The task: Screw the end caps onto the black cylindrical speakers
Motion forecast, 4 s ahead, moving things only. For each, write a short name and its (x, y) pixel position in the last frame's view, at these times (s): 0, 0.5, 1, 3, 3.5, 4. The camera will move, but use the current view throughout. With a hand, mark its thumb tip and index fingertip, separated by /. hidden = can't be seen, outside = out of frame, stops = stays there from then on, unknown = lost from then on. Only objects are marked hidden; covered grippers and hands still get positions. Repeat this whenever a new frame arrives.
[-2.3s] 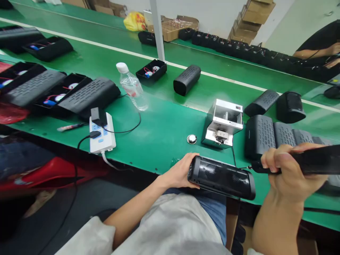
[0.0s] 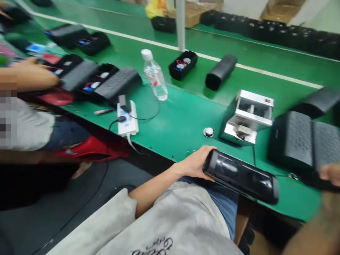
black cylindrical speaker: (241, 177) (240, 175) (235, 171) (233, 174) (232, 171) (237, 172)
left hand: (213, 182)/(218, 149) (214, 185)/(220, 150) (212, 177)/(216, 143) (217, 180)/(220, 146) (216, 177)/(223, 149) (212, 175)/(220, 147)

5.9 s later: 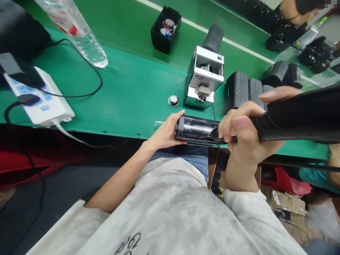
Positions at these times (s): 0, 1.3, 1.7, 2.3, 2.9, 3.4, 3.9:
black electric screwdriver: (290, 119) hidden outside (299, 52) (262, 33) (300, 118) (283, 120)

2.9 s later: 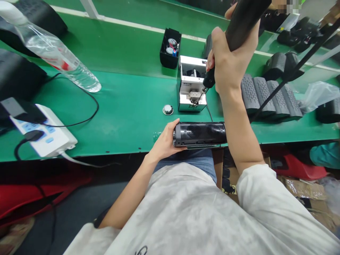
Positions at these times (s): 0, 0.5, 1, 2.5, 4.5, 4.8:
black electric screwdriver: (236, 34) (282, 114) (264, 121) (298, 145) hidden hidden
open black speaker housing with drivers and wires: (171, 48) (171, 48) (171, 48) (171, 48) (127, 79) (109, 107)
left hand: (185, 148)/(179, 119) (188, 149)/(180, 118) (187, 148)/(180, 118) (161, 81)/(159, 79) (123, 76)/(117, 74) (99, 109)/(102, 116)
right hand: (213, 24)/(226, 19) (297, 86)/(293, 108) (216, 121)/(235, 108) (293, 134)/(292, 133) unknown

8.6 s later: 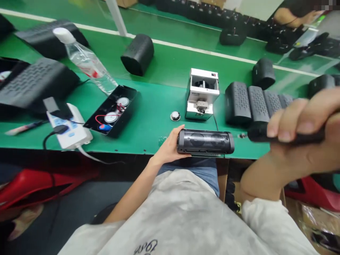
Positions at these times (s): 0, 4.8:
left hand: (191, 156)/(185, 125) (176, 170)/(177, 169)

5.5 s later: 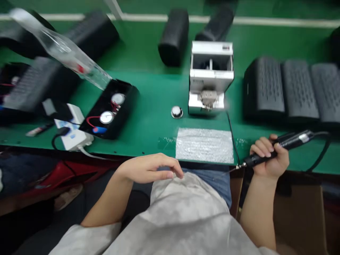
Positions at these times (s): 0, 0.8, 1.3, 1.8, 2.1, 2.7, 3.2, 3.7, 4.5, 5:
black electric screwdriver: (279, 147) (259, 147) (260, 143) (288, 163) (259, 171) (313, 176) hidden hidden hidden hidden
black cylindrical speaker: (174, 37) (179, 29) (185, 75) (193, 128) (211, 149) (211, 148) (211, 145) (207, 147) (207, 145) (204, 146)
left hand: (175, 177)/(182, 177) (185, 57)/(166, 32) unknown
right hand: (277, 145)/(278, 138) (270, 135)/(261, 133) (266, 128)/(255, 124) (274, 156)/(271, 135) (246, 171)/(244, 146) (278, 169)/(283, 158) unknown

